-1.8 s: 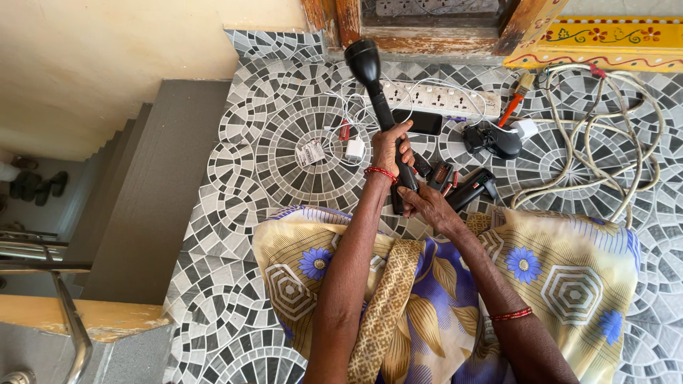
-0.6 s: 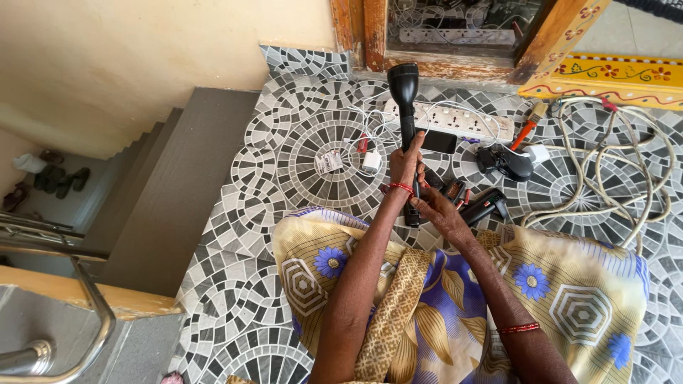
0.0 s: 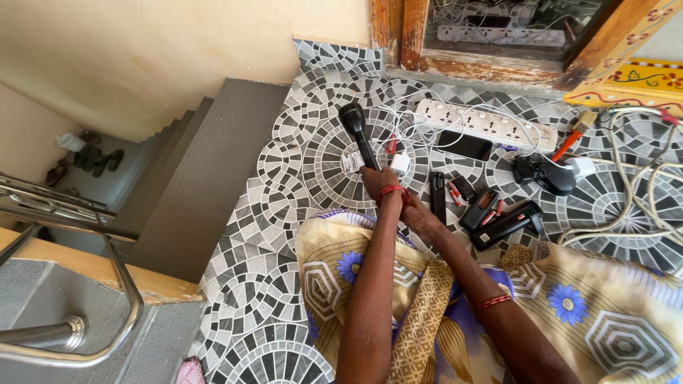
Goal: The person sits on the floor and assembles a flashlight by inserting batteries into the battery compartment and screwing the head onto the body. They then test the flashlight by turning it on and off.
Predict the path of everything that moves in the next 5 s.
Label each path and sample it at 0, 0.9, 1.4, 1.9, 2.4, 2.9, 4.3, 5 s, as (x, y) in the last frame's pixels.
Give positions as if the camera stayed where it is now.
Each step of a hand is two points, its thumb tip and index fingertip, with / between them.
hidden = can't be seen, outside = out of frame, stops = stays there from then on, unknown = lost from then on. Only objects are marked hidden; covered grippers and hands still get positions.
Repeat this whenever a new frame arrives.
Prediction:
slim black remote control: (438, 201) (438, 201) (438, 201) (438, 201) (439, 196) (436, 196) (457, 183) (464, 180)
small red battery: (457, 192) (457, 192) (457, 192) (457, 192) (457, 192) (459, 190) (476, 170) (477, 164)
left hand: (382, 170)/(375, 171) (376, 174)/(368, 173) (379, 174)/(375, 171) (383, 170)/(370, 159) (449, 200)/(429, 195) (450, 201)/(425, 199) (473, 196)/(463, 189) (478, 190)/(467, 187)
right hand: (397, 208)/(390, 196) (378, 206)/(377, 205) (371, 207)/(380, 206) (415, 222)/(414, 216) (458, 199)/(462, 196) (453, 201)/(461, 198) (477, 173)/(482, 165) (479, 167)/(485, 159)

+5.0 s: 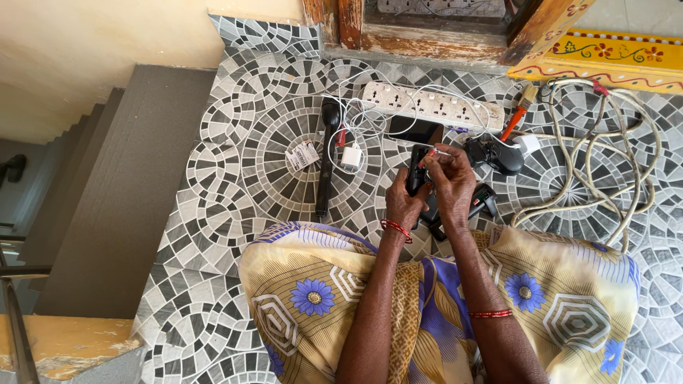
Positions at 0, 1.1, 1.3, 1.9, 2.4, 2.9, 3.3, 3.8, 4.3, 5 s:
slim black remote control: (416, 172) (422, 175) (423, 174) (419, 176) (427, 174) (429, 177) (431, 176) (431, 177) (433, 179) (442, 185)
small red battery: (428, 157) (429, 162) (433, 159) (446, 159) (434, 156) (447, 158) (448, 153) (440, 156) (442, 161) (448, 176)
left hand: (431, 184)/(420, 181) (433, 184)/(421, 173) (434, 185)/(424, 173) (437, 181)/(426, 174) (442, 182)/(429, 175) (444, 188)/(429, 183) (447, 188)/(433, 184) (447, 189)/(433, 185) (446, 189)/(436, 184) (448, 197)/(438, 186)
right hand: (430, 161)/(436, 150) (427, 166)/(432, 159) (430, 164)/(436, 157) (450, 163)/(448, 145) (435, 163)/(439, 163) (449, 159)/(447, 144) (448, 157)/(446, 144) (440, 161)/(443, 151) (441, 164)/(446, 156) (455, 164)/(457, 157)

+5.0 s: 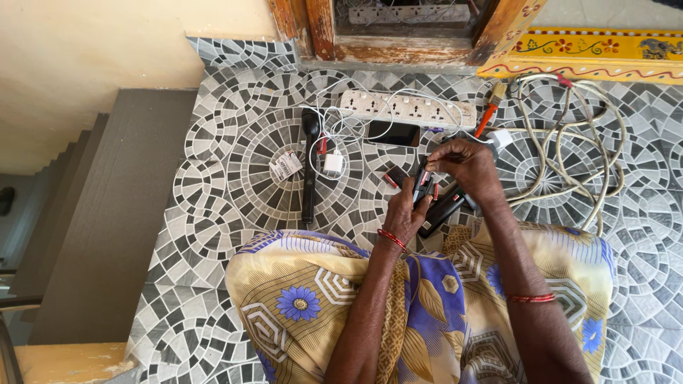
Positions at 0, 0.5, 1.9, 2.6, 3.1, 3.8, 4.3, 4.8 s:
slim black remote control: (420, 185) (414, 186) (372, 189) (386, 188) (390, 188) (396, 186) stops
small red battery: (426, 176) (417, 178) (361, 165) (380, 163) (385, 163) (393, 163) stops
small red battery: (390, 181) (390, 181) (390, 181) (404, 169) (415, 160) (403, 162) (401, 160) (411, 154)
left hand: (428, 196)/(418, 186) (426, 197)/(411, 189) (366, 172)/(372, 177) (380, 173)/(386, 174) (384, 173)/(393, 177) (391, 173)/(400, 177) stops
right hand: (432, 164)/(432, 157) (423, 167)/(423, 163) (430, 165)/(429, 158) (394, 190)/(395, 180) (413, 168)/(418, 156) (405, 169)/(408, 159) (400, 167)/(402, 153) (410, 161)/(413, 146)

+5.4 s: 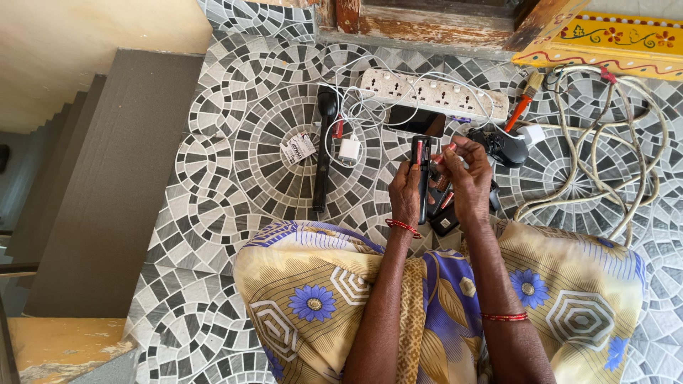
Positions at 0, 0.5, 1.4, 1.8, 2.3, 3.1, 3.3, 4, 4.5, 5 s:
slim black remote control: (422, 178) (424, 173) (429, 179) (429, 187) (414, 188) (399, 185) (402, 186) (413, 201) (419, 203) (422, 189)
small red battery: (419, 151) (427, 151) (432, 161) (431, 159) (412, 160) (394, 159) (398, 159) hidden hidden hidden
small red battery: (452, 153) (433, 152) (439, 160) (438, 161) (418, 161) (400, 159) (404, 159) hidden hidden hidden
black battery cover: (420, 164) (420, 164) (420, 164) (420, 164) (420, 164) (420, 164) (420, 164) (424, 178) (436, 182) (434, 162)
left hand: (415, 163)/(426, 167) (422, 164)/(429, 171) (425, 169)/(432, 178) (425, 170)/(433, 179) (409, 169)/(417, 176) (388, 168)/(401, 175) (386, 165)/(404, 175) (393, 159)/(418, 191) (418, 162)/(428, 195) (423, 169)/(428, 183)
right hand: (446, 153)/(451, 142) (430, 157)/(438, 151) (442, 171)/(437, 160) (436, 163)/(440, 149) (431, 173)/(432, 163) (414, 176)/(421, 161) (410, 177)/(423, 155) (440, 192)/(424, 167) (456, 192)/(428, 172) (443, 165)/(440, 149)

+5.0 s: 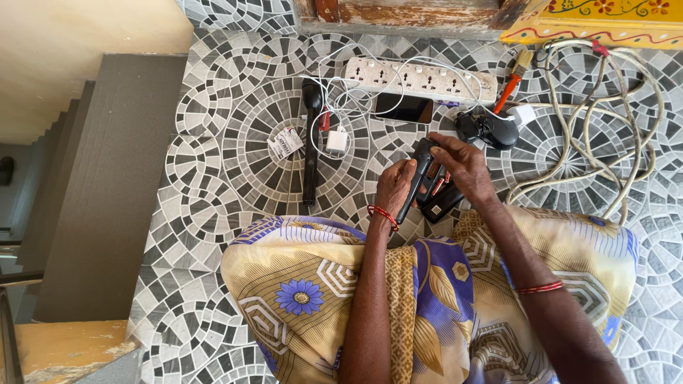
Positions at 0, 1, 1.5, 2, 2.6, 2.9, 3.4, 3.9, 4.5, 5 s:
slim black remote control: (414, 179) (424, 161) (430, 154) (431, 170) (397, 142) (385, 143) (391, 140) (387, 154) (391, 150) (399, 153)
black battery cover: (424, 151) (432, 142) (440, 137) (443, 161) (423, 158) (407, 166) (403, 168) (400, 184) (405, 183) (410, 187)
left hand: (414, 159)/(420, 173) (430, 182)/(420, 168) (428, 172)/(418, 157) (423, 193)/(417, 182) (393, 141)/(377, 119) (382, 140)/(392, 123) (386, 138)/(404, 127) (376, 140)/(399, 135) (378, 141)/(403, 134) (390, 141)/(412, 136)
right hand: (434, 153)/(431, 137) (437, 144)/(438, 130) (442, 147)/(448, 128) (446, 182)/(434, 147) (417, 170)/(429, 148) (400, 181)/(416, 156) (400, 185)/(412, 167) (409, 188)/(413, 166) (401, 201)/(413, 166) (411, 187)/(425, 167)

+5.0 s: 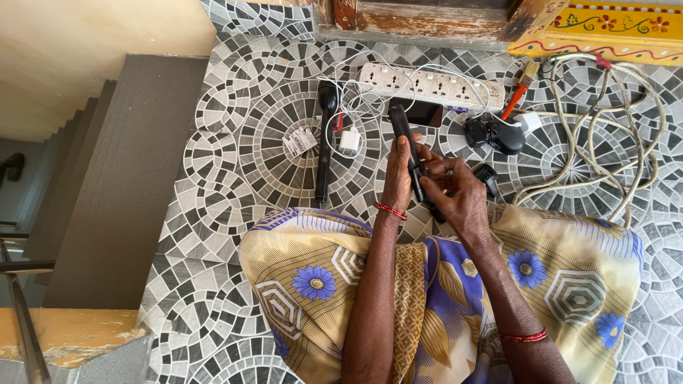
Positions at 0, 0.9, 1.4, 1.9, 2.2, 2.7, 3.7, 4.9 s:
slim black remote control: (408, 153) (440, 180) (439, 213) (440, 202) (436, 206) (440, 206) (461, 162) (446, 183)
black battery cover: (418, 185) (453, 153) (434, 183) (436, 172) (435, 172) (444, 172) (472, 150) (462, 175)
left hand: (400, 141)/(420, 138) (428, 175)/(419, 172) (450, 200)/(435, 167) (443, 174)/(435, 153) (442, 183)/(438, 154) (447, 188)/(437, 149) (435, 181)/(434, 166) (450, 207)/(435, 187)
right hand: (419, 185)/(432, 167) (451, 169)/(451, 156) (447, 189)/(436, 176) (441, 190)/(443, 167) (437, 197)/(442, 168) (447, 190)/(454, 159) (457, 175)/(487, 134) (461, 185)/(457, 161)

